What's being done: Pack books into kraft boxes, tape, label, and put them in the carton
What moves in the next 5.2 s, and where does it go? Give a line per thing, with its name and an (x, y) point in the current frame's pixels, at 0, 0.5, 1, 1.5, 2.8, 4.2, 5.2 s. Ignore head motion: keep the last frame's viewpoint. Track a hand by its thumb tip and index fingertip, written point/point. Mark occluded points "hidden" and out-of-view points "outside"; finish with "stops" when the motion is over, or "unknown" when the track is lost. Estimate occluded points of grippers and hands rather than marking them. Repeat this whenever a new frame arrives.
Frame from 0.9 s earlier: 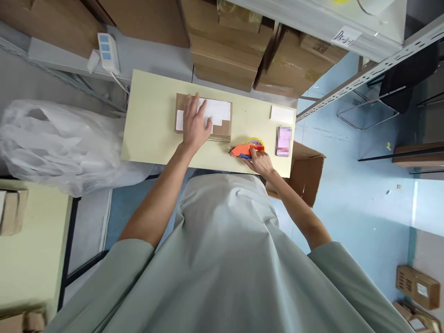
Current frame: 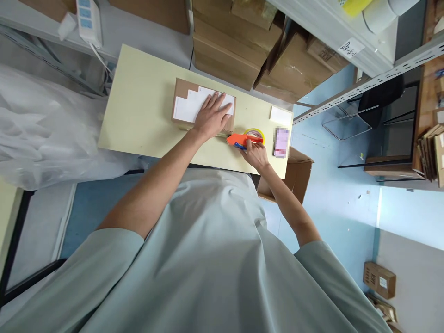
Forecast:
small kraft box: (203, 107) (202, 110) (204, 112) (202, 112) (212, 112) (203, 123) (198, 122)
orange and blue tape dispenser: (246, 141) (245, 143) (229, 154) (242, 140) (224, 145) (236, 147) (247, 131)
left hand: (228, 118)/(233, 104) (240, 110)/(231, 92) (232, 132)/(236, 120) (230, 133)/(233, 125) (239, 117)/(234, 113) (229, 135)/(227, 124) (225, 140)/(226, 135)
right hand: (239, 147)/(246, 142) (236, 150)/(244, 145) (224, 161)/(225, 157) (241, 145)/(240, 143) (219, 150)/(214, 151) (240, 153)/(234, 150) (244, 135)/(247, 132)

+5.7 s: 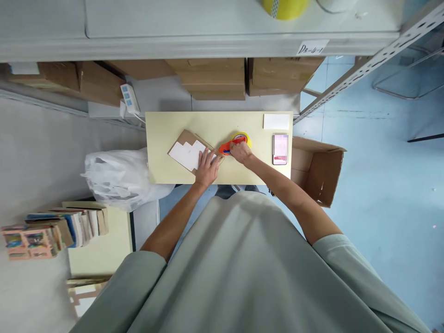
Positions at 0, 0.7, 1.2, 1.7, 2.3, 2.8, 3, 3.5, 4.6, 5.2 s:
small kraft box: (194, 154) (188, 155) (175, 161) (175, 161) (193, 158) (182, 150) (184, 154) (192, 156) (204, 154) (217, 143)
orange and blue tape dispenser: (234, 145) (231, 127) outside (170, 0) outside stops
left hand: (218, 164)/(222, 157) (213, 157)/(213, 143) (86, 32)/outside (134, 99)/(134, 77) (190, 132)/(191, 133) (167, 141)/(173, 141) (174, 152)/(175, 151) (178, 154)/(180, 157) (179, 152)/(185, 159) (194, 157)/(191, 146)
right hand: (232, 150)/(231, 149) (219, 133)/(233, 125) outside (155, 20)/outside (223, 156)/(219, 164) (214, 156)/(215, 156) (215, 152)/(216, 155) (208, 154)/(224, 155) (220, 155)/(225, 150) (246, 162)/(244, 147)

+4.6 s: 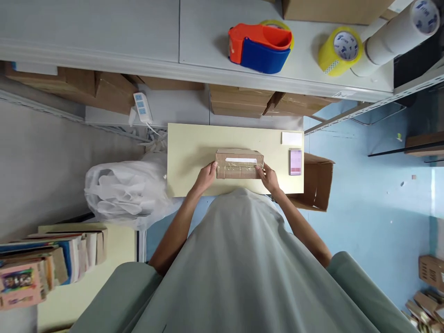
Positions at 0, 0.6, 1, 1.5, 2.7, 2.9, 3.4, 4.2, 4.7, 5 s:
small kraft box: (239, 165) (248, 155) stops
white shipping label: (291, 138) (291, 138) (291, 138) (287, 138) (288, 137) (287, 137) (287, 137) (305, 133) (306, 138) (310, 145)
left hand: (215, 163)/(217, 169) (225, 167)/(219, 158) (272, 147)/(273, 131) (275, 148)/(277, 141) (278, 146)/(280, 145) (278, 145)/(278, 142) (277, 143)/(278, 143) (300, 137)/(299, 134) (290, 145)/(295, 136) (289, 146)/(293, 138)
right hand: (257, 166)/(255, 161) (268, 172)/(266, 159) (296, 144)/(294, 141) (295, 143)/(291, 143) (297, 142)/(292, 143) (296, 143)/(291, 144) (294, 144)/(291, 143) (307, 134)/(302, 135) (315, 136)/(309, 141) (317, 146)/(311, 150)

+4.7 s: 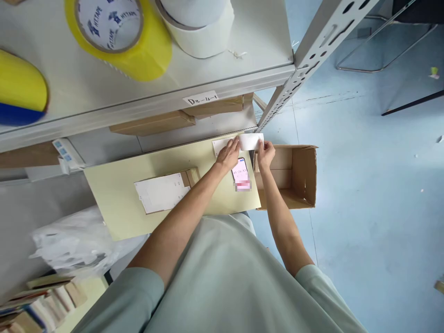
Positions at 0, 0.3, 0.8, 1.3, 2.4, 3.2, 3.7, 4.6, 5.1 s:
white shipping label: (251, 142) (261, 149) (253, 175) (195, 211) (40, 305) (28, 295) (11, 285) (91, 264) (141, 242)
white label backing paper: hidden hidden hidden hidden hidden (22, 297) (44, 224) hidden hidden
left hand: (233, 156)/(241, 140) (234, 157)/(241, 142) (228, 183)/(233, 177) (179, 240)/(186, 237) (51, 302)/(66, 298) (33, 288)/(42, 286) (25, 239)/(30, 236) (68, 274)/(86, 252) (118, 258)/(131, 247)
right hand: (261, 137)/(259, 143) (270, 147)/(267, 153) (265, 175)/(264, 179) (212, 203)/(226, 205) (22, 327)/(32, 318) (7, 314)/(27, 311) outside/(21, 300) (94, 270)/(105, 268) (135, 258)/(140, 254)

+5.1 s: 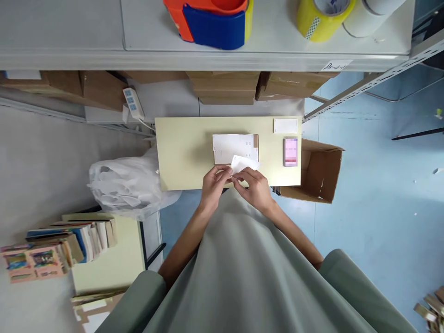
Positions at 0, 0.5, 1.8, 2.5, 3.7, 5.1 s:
white shipping label: (244, 165) (239, 162) (237, 153) stops
left hand: (234, 168)/(230, 170) (222, 165)/(222, 167) (227, 150)/(223, 153) (222, 152)/(221, 153) (224, 149)/(223, 151) (223, 157)/(215, 148)
right hand: (232, 178)/(231, 180) (261, 164)/(260, 166) (251, 154)/(251, 158) (250, 152)/(249, 156) (248, 155)/(250, 159) (229, 143)/(234, 155)

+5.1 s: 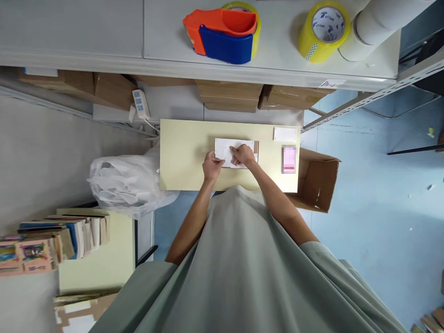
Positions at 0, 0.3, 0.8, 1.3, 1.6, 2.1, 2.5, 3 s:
small kraft box: (236, 154) (235, 154) (235, 154) (236, 152) (234, 151) (248, 178) (262, 203) (304, 211)
white shipping label: (234, 156) (234, 156) (234, 156) (233, 154) (234, 153) (247, 180) (262, 206) (305, 209)
left hand: (223, 160)/(216, 151) (222, 162)/(215, 151) (223, 162)/(214, 152) (222, 161)/(214, 151) (223, 161)/(213, 152) (238, 188)/(227, 181) (256, 215)/(247, 206) (296, 216)/(285, 206)
right hand: (230, 147)/(234, 159) (224, 156)/(231, 161) (224, 146)/(227, 157) (247, 154)/(249, 162) (249, 149)/(256, 151) (262, 182)/(267, 183) (277, 206)/(279, 203) (314, 219)/(309, 221)

